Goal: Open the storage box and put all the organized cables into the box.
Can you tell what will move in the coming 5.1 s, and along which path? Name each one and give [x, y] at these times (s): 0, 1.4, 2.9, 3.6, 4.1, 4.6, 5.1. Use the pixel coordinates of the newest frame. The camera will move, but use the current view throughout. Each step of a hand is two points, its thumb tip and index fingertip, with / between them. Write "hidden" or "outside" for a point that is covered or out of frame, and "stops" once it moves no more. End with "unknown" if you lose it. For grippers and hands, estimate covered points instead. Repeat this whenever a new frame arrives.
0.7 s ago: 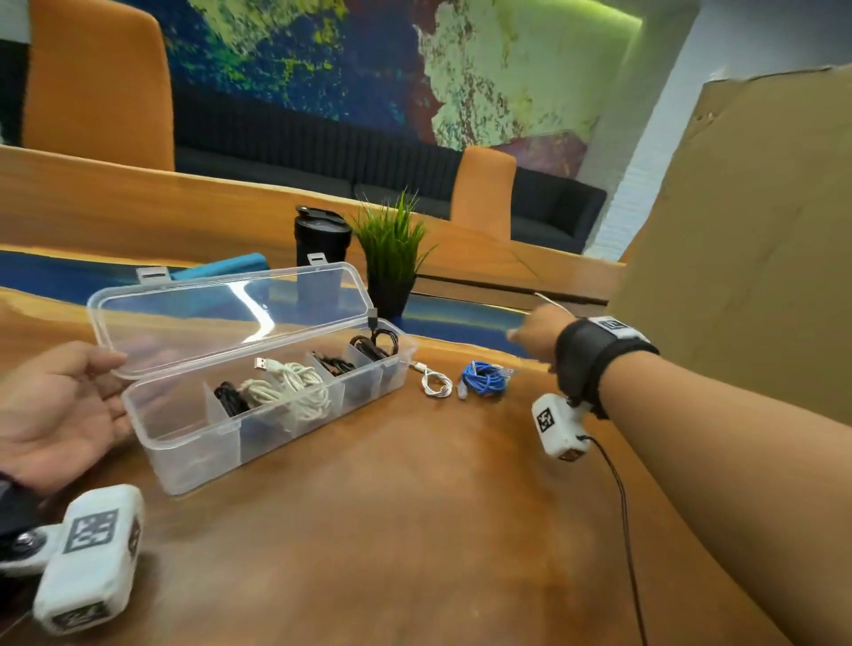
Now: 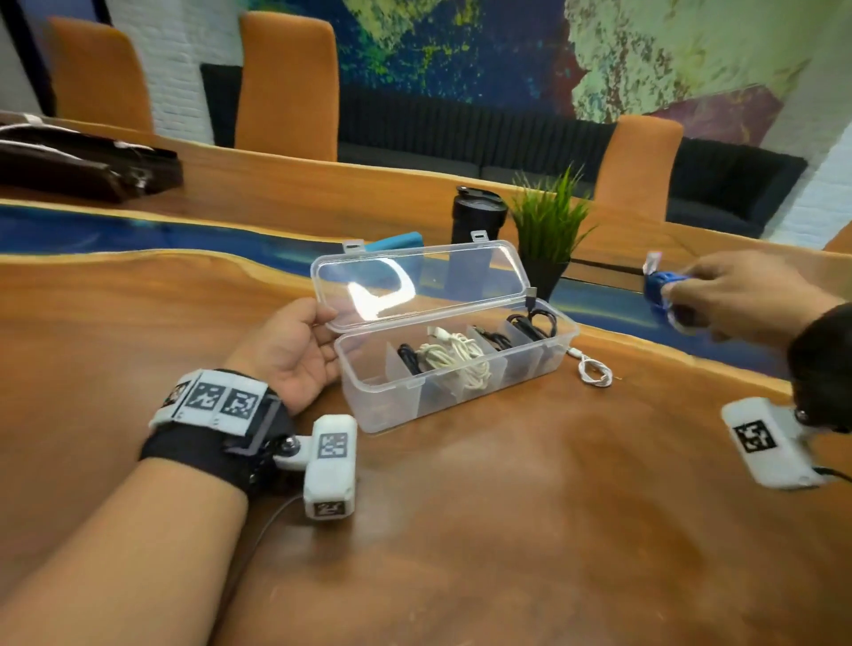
clear plastic storage box with hinged lid: [450, 353] [454, 351] [431, 356] [501, 378] [525, 377] [537, 401] [538, 403]
coiled blue cable: [663, 289] [387, 367] stops
small coiled white cable: [592, 370] [588, 370] [395, 372] [467, 383] stops
left hand: [333, 315]/[355, 308] [339, 316]/[361, 305] [348, 346]/[364, 309] [383, 340]/[393, 316] [407, 330]/[434, 298] [394, 411]/[447, 351] [450, 384]/[430, 363]
right hand: [660, 291]/[664, 304] [584, 386]/[597, 384] [402, 367]/[384, 364] [613, 344]/[607, 295] [664, 363]/[650, 349] [703, 404]/[625, 388] [647, 428]/[627, 412]

